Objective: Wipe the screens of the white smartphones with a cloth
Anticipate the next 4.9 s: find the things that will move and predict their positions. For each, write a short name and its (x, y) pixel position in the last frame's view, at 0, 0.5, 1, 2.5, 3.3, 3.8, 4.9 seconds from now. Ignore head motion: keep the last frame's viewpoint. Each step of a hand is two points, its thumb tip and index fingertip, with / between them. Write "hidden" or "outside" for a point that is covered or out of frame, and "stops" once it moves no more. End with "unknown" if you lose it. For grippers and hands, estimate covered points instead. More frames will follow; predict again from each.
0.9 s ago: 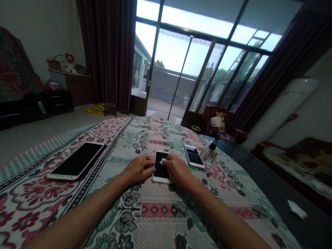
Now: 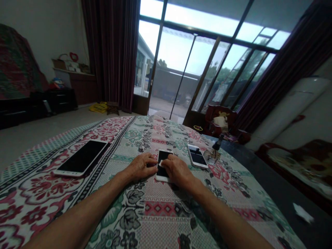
small white cloth: (161, 164) (158, 152) (158, 164) hidden hidden hidden (164, 166)
right hand: (165, 164)/(163, 167) (160, 151)/(160, 155) (162, 165)/(161, 169) (162, 162)/(160, 167) (162, 168)/(161, 171) (163, 162)/(162, 166) (170, 168)/(164, 168)

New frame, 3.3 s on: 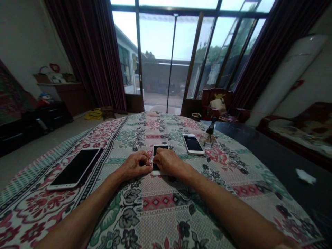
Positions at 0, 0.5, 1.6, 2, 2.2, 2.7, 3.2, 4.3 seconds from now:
small white cloth: hidden hidden (159, 160) (162, 159) (162, 154) (166, 163) (167, 166) (166, 178)
left hand: (150, 169)/(149, 168) (150, 168)/(149, 168) (151, 167)/(153, 163) stops
right hand: (157, 162)/(157, 165) (158, 157)/(158, 161) (165, 161)/(160, 162) (167, 159)/(162, 160) (167, 154)/(164, 155) (171, 162)/(167, 163) (172, 165)/(168, 168) (169, 177)/(166, 180)

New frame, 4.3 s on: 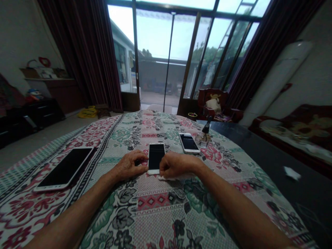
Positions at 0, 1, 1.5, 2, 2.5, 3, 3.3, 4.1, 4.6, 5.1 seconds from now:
small white cloth: (162, 177) (164, 171) hidden hidden hidden hidden hidden hidden hidden (152, 158)
left hand: (147, 167)/(149, 161) (148, 166)/(149, 161) (147, 164)/(149, 162) (144, 161)/(149, 162) (144, 161)/(149, 162) (144, 161)/(149, 162) (144, 161)/(148, 162) (146, 166)/(143, 168) stops
right hand: (165, 176)/(162, 178) (167, 169)/(165, 174) (155, 168)/(152, 173) (157, 169)/(155, 174) (156, 170)/(154, 175) (153, 164)/(153, 168) (150, 165)/(152, 169) (152, 159)/(152, 164) (153, 156)/(153, 160) (157, 156)/(155, 160)

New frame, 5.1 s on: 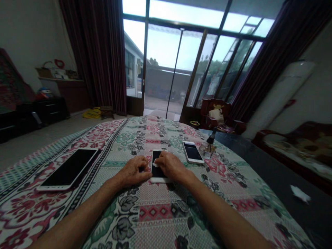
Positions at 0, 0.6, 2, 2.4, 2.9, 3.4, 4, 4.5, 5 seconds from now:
small white cloth: (155, 165) (160, 179) (161, 174) (159, 157) (155, 166) (153, 154) (151, 158) (151, 154) (151, 151)
right hand: (160, 163)/(158, 167) (166, 175)/(159, 177) (167, 170)/(164, 174) (163, 154)/(162, 158) (161, 165)/(158, 168) (157, 151)/(155, 155) (155, 154)/(154, 158) (154, 161)/(153, 166) (154, 149)/(154, 154)

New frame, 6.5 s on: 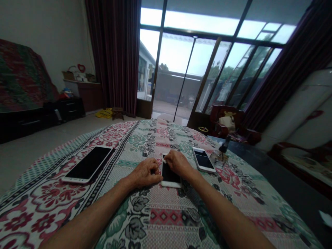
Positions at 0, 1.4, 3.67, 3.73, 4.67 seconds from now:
small white cloth: (164, 160) (167, 155) (171, 158) (172, 160) (174, 157)
right hand: (168, 159)/(167, 163) (170, 154)/(168, 156) (176, 158)/(171, 157) (176, 160)/(171, 159) (179, 159)/(173, 157)

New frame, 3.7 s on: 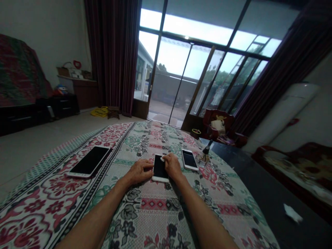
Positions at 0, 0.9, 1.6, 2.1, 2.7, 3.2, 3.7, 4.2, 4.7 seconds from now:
small white cloth: (162, 159) (165, 157) (166, 158) (165, 166) (162, 158) (159, 163) (157, 158) (156, 162) (154, 158)
right hand: (166, 160)/(162, 158) (169, 158)/(164, 157) (168, 159)/(166, 158) (168, 168)/(165, 170) (165, 160)/(162, 162) (163, 165)/(158, 167) (162, 160)/(158, 162) (158, 166)/(155, 167) (157, 163)/(154, 164)

